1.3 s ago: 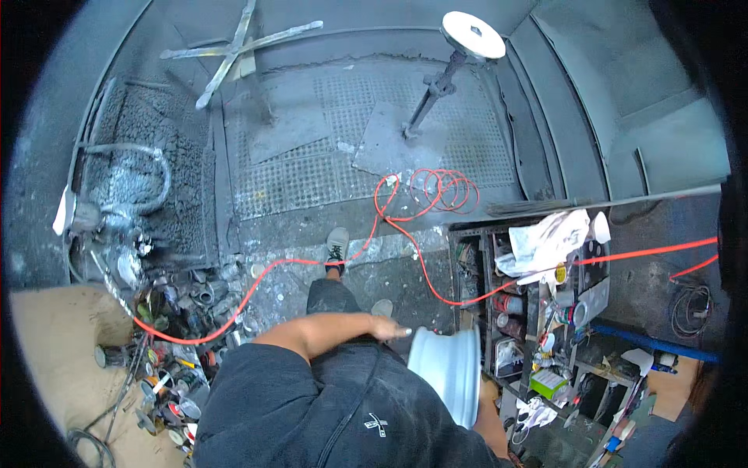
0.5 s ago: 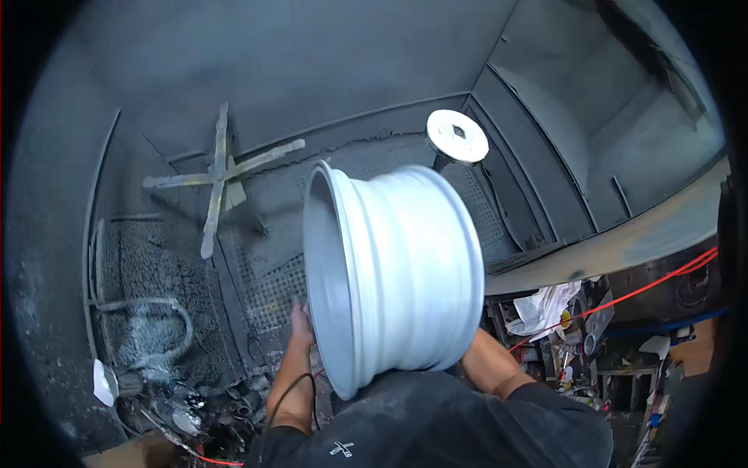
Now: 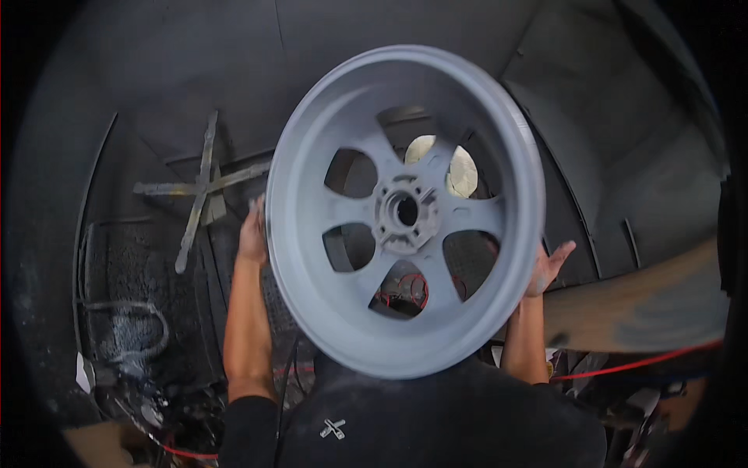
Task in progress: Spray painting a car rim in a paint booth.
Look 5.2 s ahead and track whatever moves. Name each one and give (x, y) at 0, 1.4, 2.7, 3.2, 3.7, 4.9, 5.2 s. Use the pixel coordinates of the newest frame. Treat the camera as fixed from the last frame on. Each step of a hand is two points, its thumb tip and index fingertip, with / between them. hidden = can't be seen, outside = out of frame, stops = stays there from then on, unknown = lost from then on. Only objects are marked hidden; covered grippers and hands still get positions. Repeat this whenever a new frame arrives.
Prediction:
silver car wheel rim: (404, 212) (428, 198) (453, 157) stops
metal spray gun with cup: (107, 392) (107, 392) (111, 380) (203, 379) (290, 377) outside outside
white paper paint strainer: (84, 372) (84, 372) (91, 345) (181, 325) (292, 334) outside outside
red air hose: (407, 292) (407, 292) (366, 358) (384, 424) (362, 461) outside outside
left hand: (250, 201)/(274, 190) (313, 292)/(306, 296) (148, 408)/(148, 413) (237, 397)/(231, 396) (334, 412)/(317, 401) outside (259, 452)/(264, 448)
right hand: (571, 245)/(518, 214) (519, 276)/(509, 282) (339, 354)/(350, 340) (234, 385)/(235, 357) (294, 364)/(284, 326) (286, 465)/(271, 453) (288, 460)/(274, 442)

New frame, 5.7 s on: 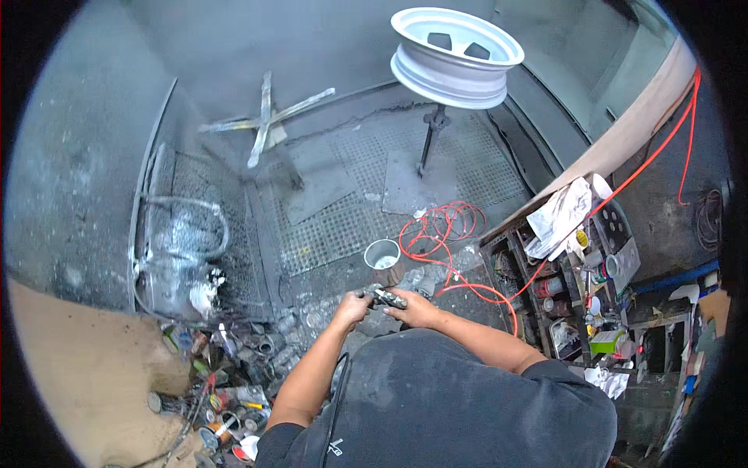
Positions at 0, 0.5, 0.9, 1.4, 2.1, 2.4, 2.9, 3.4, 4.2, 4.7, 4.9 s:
metal spray gun with cup: (385, 292) (438, 219) (522, 141) (500, 99) (540, 39) (540, 102) (532, 136) (525, 140) (519, 144) (542, 137) (506, 139)
red air hose: (442, 240) (480, 197) (481, 168) (474, 142) (468, 94) (467, 117) (492, 123) (497, 124) (497, 120) (494, 125) (491, 116)
left hand: (371, 295)/(372, 303) (422, 218)/(423, 226) (507, 199)/(509, 194) (481, 150)/(484, 146) (436, 122)/(457, 124) (439, 146)/(451, 168) (442, 85)/(446, 78) (439, 91)/(441, 68) (413, 76)/(418, 63) (412, 62)/(413, 54) (434, 76)/(434, 63)
right hand: (385, 311)/(381, 291) (444, 231)/(441, 211) (509, 148)/(513, 133) (490, 104)/(494, 95) (528, 40)/(537, 42) (529, 101)/(541, 102) (524, 135)/(527, 131) (518, 139)/(517, 132) (513, 143)/(509, 139) (530, 136)/(537, 131) (501, 141)/(498, 135)

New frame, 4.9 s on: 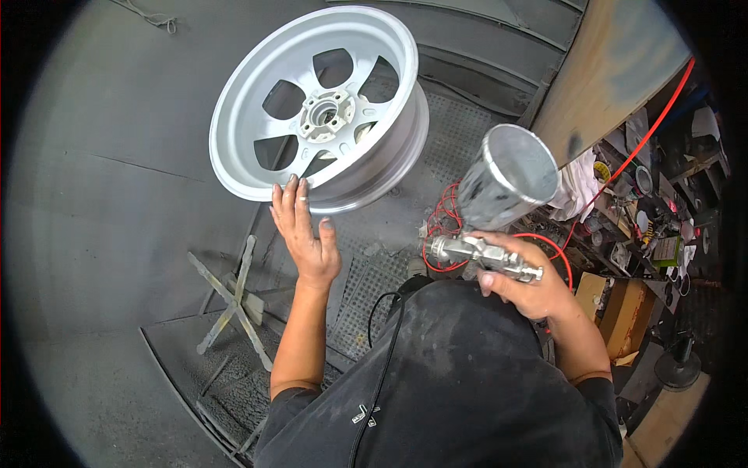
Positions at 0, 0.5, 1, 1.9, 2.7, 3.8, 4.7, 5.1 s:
metal spray gun with cup: (489, 253) (523, 206) (533, 193) (512, 210) (478, 241) (529, 186) (498, 218) (513, 213)
red air hose: (444, 220) (453, 232) (451, 237) (447, 234) (434, 218) (449, 236) stops
left hand: (325, 215)/(305, 182) (288, 212)/(281, 187) (238, 206)/(240, 185) (282, 214)/(277, 186) (315, 214)/(284, 180) (243, 203)/(237, 177) (264, 206)/(260, 178) (229, 191)/(227, 169)
right hand: (486, 275)/(473, 242) (513, 225)/(513, 191) (518, 213)/(522, 171) (501, 228)/(502, 195) (473, 264)/(462, 231) (511, 204)/(515, 164) (490, 236)/(488, 202) (502, 233)/(498, 192)

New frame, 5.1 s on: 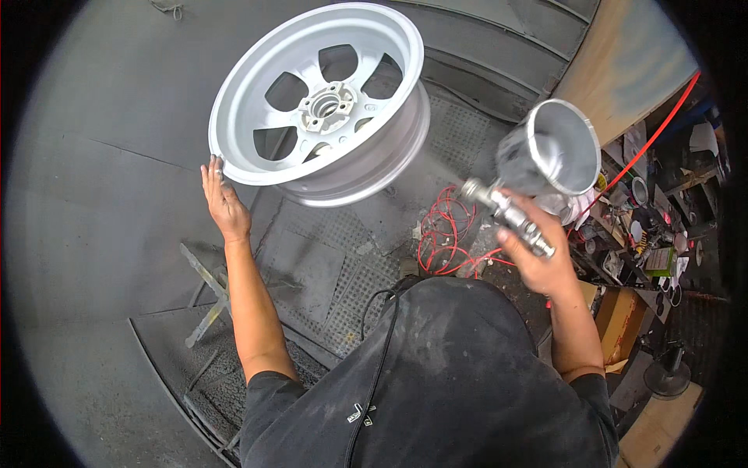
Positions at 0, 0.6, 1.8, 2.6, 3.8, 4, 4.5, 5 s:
silver car wheel rim: (324, 106) (319, 112) (280, 122) (345, 105) (338, 110) (336, 110) (319, 101) (319, 108)
metal spray gun with cup: (513, 215) (489, 242) (472, 184) (238, 9) outside outside (517, 70) (363, 89)
red air hose: (446, 236) (438, 247) (386, 246) (270, 203) (417, 182) (435, 205) (432, 190) (339, 197)
left hand: (226, 182)/(224, 159) (276, 199)/(257, 169) (429, 284)/(443, 258) (259, 162)/(285, 154) (248, 172)/(268, 161) (251, 176)/(270, 167) (337, 216)/(347, 210) (340, 223)/(341, 206)
right hand: (501, 235)/(499, 194) (482, 261)/(473, 228) (477, 231)/(445, 167) (232, 27)/(244, 18) outside (484, 17)/(475, 3) (518, 107)/(501, 64) (371, 140)/(353, 87)

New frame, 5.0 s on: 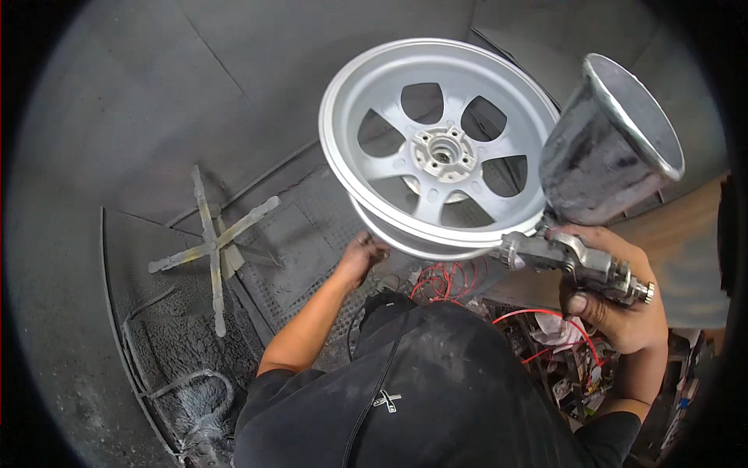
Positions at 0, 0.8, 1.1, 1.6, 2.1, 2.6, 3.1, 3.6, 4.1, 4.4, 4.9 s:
metal spray gun with cup: (579, 257) (550, 86) (583, 133) (578, 216) (582, 214) (575, 221) (576, 221) (553, 242) (533, 198) (515, 191) (529, 172)
red air hose: (503, 316) (465, 272) (488, 285) (509, 303) (505, 296) (498, 297) (494, 295) (487, 287) (468, 279) (457, 268) (467, 271)
left hand: (379, 252)/(387, 236) (358, 226)/(367, 214) (338, 194)/(348, 192) (362, 250)/(372, 244) (379, 260)/(388, 252) (364, 241)/(374, 236) (345, 223)/(355, 215) (379, 268)/(388, 257) (377, 257)/(382, 239) (355, 227)/(362, 216) (381, 250)/(388, 246)
right hand: (567, 308)/(562, 234) (533, 96)/(530, 73) (570, 143)/(566, 126) (568, 233)/(565, 207) (571, 233)/(572, 202) (565, 239)/(569, 210) (563, 243)/(565, 214) (540, 266)/(546, 228) (519, 220)/(523, 186) (501, 215)/(505, 179) (515, 194)/(520, 164)

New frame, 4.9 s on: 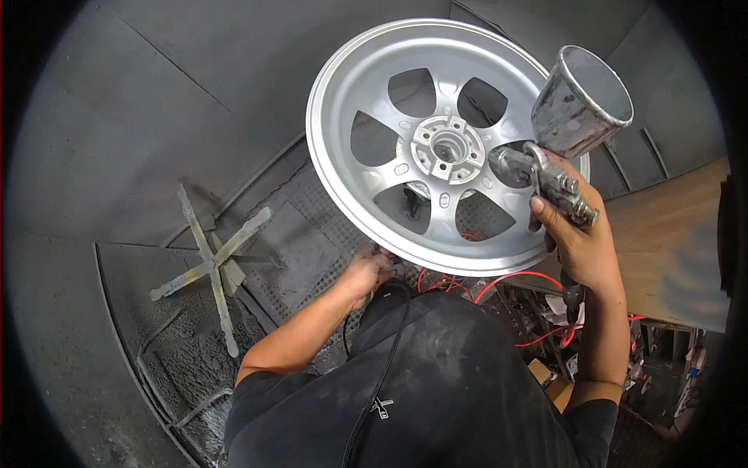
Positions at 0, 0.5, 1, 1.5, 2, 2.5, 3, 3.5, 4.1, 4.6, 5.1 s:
metal spray gun with cup: (546, 178) (538, 188) (539, 191) (556, 156) (570, 152) (572, 159) (575, 184) (583, 295) (555, 328) (551, 210) (501, 205)
red air hose: (482, 291) (466, 285) (478, 293) (470, 294) (469, 293) (475, 292) (488, 300) (524, 299) (530, 336) (496, 315) (453, 290)
left hand: (385, 256)/(392, 249) (384, 266)/(391, 252) (389, 260)/(387, 244) (364, 239)/(366, 223) (400, 289)/(414, 268) (369, 245)/(373, 231) (402, 273)/(412, 263) (519, 337)/(526, 319) (501, 354)/(512, 334) (382, 271)/(391, 271) (324, 163)/(340, 164)
right hand: (532, 205)/(535, 166) (525, 214)/(522, 169) (525, 214)/(525, 168) (544, 172)/(544, 136) (553, 169)/(555, 134) (551, 176)/(558, 141) (559, 204)/(566, 166) (574, 314)/(583, 269) (544, 351)/(550, 304) (532, 228)/(538, 188) (493, 227)/(498, 189)

